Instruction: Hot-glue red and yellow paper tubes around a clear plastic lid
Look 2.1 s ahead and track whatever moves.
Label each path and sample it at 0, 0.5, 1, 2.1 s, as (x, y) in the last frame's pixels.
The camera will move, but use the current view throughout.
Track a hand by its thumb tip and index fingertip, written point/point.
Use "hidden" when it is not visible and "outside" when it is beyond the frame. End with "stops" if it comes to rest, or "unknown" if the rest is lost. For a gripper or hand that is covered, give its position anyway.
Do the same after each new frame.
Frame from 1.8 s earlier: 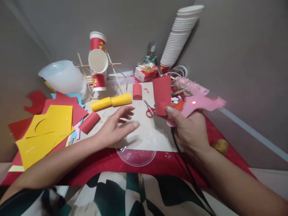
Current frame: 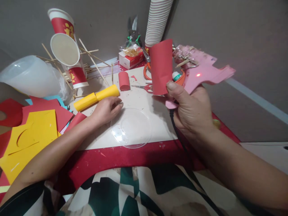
red paper tube: (162, 67) (160, 69) (138, 89) (124, 104)
pink hot glue gun: (200, 72) (198, 72) (167, 83) (148, 97)
left hand: (122, 105)/(122, 107) (130, 96)/(130, 94) (120, 112)/(122, 108) (119, 104)/(107, 94)
right hand: (164, 83)/(174, 84) (164, 84)/(170, 83) (142, 101)/(144, 93) (129, 113)/(130, 104)

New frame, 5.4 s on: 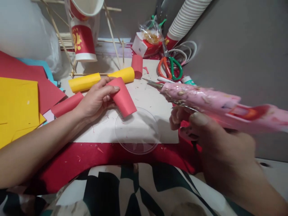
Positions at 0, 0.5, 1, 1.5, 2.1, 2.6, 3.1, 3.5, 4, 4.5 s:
red paper tube: (122, 97) (118, 98) (121, 101) (121, 101) (120, 99) (118, 97) (117, 94) stops
pink hot glue gun: hidden (181, 118) (172, 117) (171, 116) (170, 119) (169, 121) (169, 123) stops
left hand: (120, 89)/(116, 82) (123, 83)/(121, 89) (127, 84)/(128, 91) (128, 83)/(129, 93) (126, 80)/(127, 89) (121, 78)/(124, 88) (122, 77)/(122, 83) (120, 76)/(121, 82) stops

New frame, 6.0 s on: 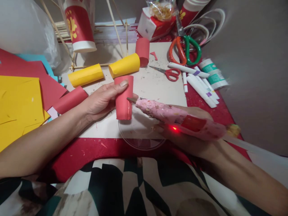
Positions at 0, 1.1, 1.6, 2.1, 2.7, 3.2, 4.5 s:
red paper tube: (124, 98) (119, 90) (116, 87) (114, 87) (116, 100) (126, 104) (141, 101)
pink hot glue gun: (178, 117) (175, 124) (177, 111) (178, 103) stops
left hand: (131, 78)/(131, 90) (125, 72)/(125, 80) (119, 66)/(120, 72) (119, 63)/(113, 70) (137, 72)/(118, 85) (133, 70)/(126, 83) (141, 82)/(134, 86)
right hand: (148, 128)/(137, 106) (146, 131)/(148, 132) unknown

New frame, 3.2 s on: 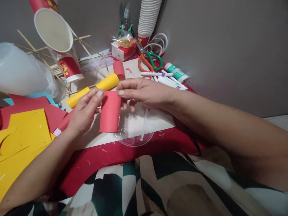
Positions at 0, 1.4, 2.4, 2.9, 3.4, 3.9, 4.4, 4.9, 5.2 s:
red paper tube: (110, 112) (126, 107) (95, 103) (116, 105) (124, 105) (124, 106) stops
left hand: (105, 91)/(108, 98) (121, 94)/(117, 98) (104, 87)/(96, 92) (116, 91)/(109, 93) (121, 92)/(118, 94) (120, 93)/(117, 95) (118, 95)/(117, 98) (119, 96)/(118, 100) (123, 99)/(120, 96)
right hand: (115, 96)/(118, 100) (137, 113)/(133, 108) (133, 129)/(134, 127) (138, 128)/(136, 129) (139, 129)/(137, 128) (139, 124)/(141, 126) (141, 122)/(127, 112) (134, 124)/(122, 113) (134, 127)/(122, 112)

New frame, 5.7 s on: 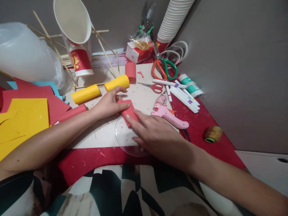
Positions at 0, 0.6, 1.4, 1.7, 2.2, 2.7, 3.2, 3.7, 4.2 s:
red paper tube: (128, 113) (127, 111) (126, 108) (116, 100) (131, 105) (125, 101) (130, 117) (136, 118) (137, 120)
clear round plastic lid: (134, 136) (134, 136) (131, 131) (125, 125) (130, 130) (129, 131) (133, 143) (142, 149) (141, 147)
left hand: (129, 106)/(128, 95) (115, 109)/(109, 112) (112, 120)/(113, 120) (106, 111)/(105, 110) (116, 117)/(117, 111) (107, 115)/(111, 108) (119, 117)/(123, 109) (144, 127)/(138, 121) (141, 129)/(136, 117)
right hand: (135, 134)/(128, 117) (135, 134)/(126, 116) (145, 117)/(141, 106) (151, 111)/(143, 106) (154, 105)/(145, 97) (148, 107)/(139, 104) (141, 120)/(142, 124) (145, 117)/(151, 126) (143, 127)/(134, 121)

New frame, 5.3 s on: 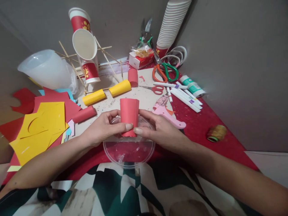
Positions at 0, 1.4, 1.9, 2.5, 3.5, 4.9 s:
red paper tube: (129, 117) (127, 105) (129, 110) (129, 112) (118, 99) (129, 105)
pink hot glue gun: (165, 112) (165, 112) (165, 112) (165, 112) (165, 112) outside
clear round plastic lid: (129, 143) (129, 129) (133, 140) (133, 141) (123, 121) (127, 126)
left hand: (137, 128)/(134, 119) (118, 113)/(122, 112) (122, 118)/(125, 120) (122, 118)/(126, 119) (113, 107)/(114, 105) (120, 112)/(121, 107)
right hand: (128, 129)/(124, 114) (142, 123)/(145, 94) (133, 128)/(119, 116) (132, 129)/(117, 117) (147, 112)/(143, 96) (255, 86)/(247, 83)

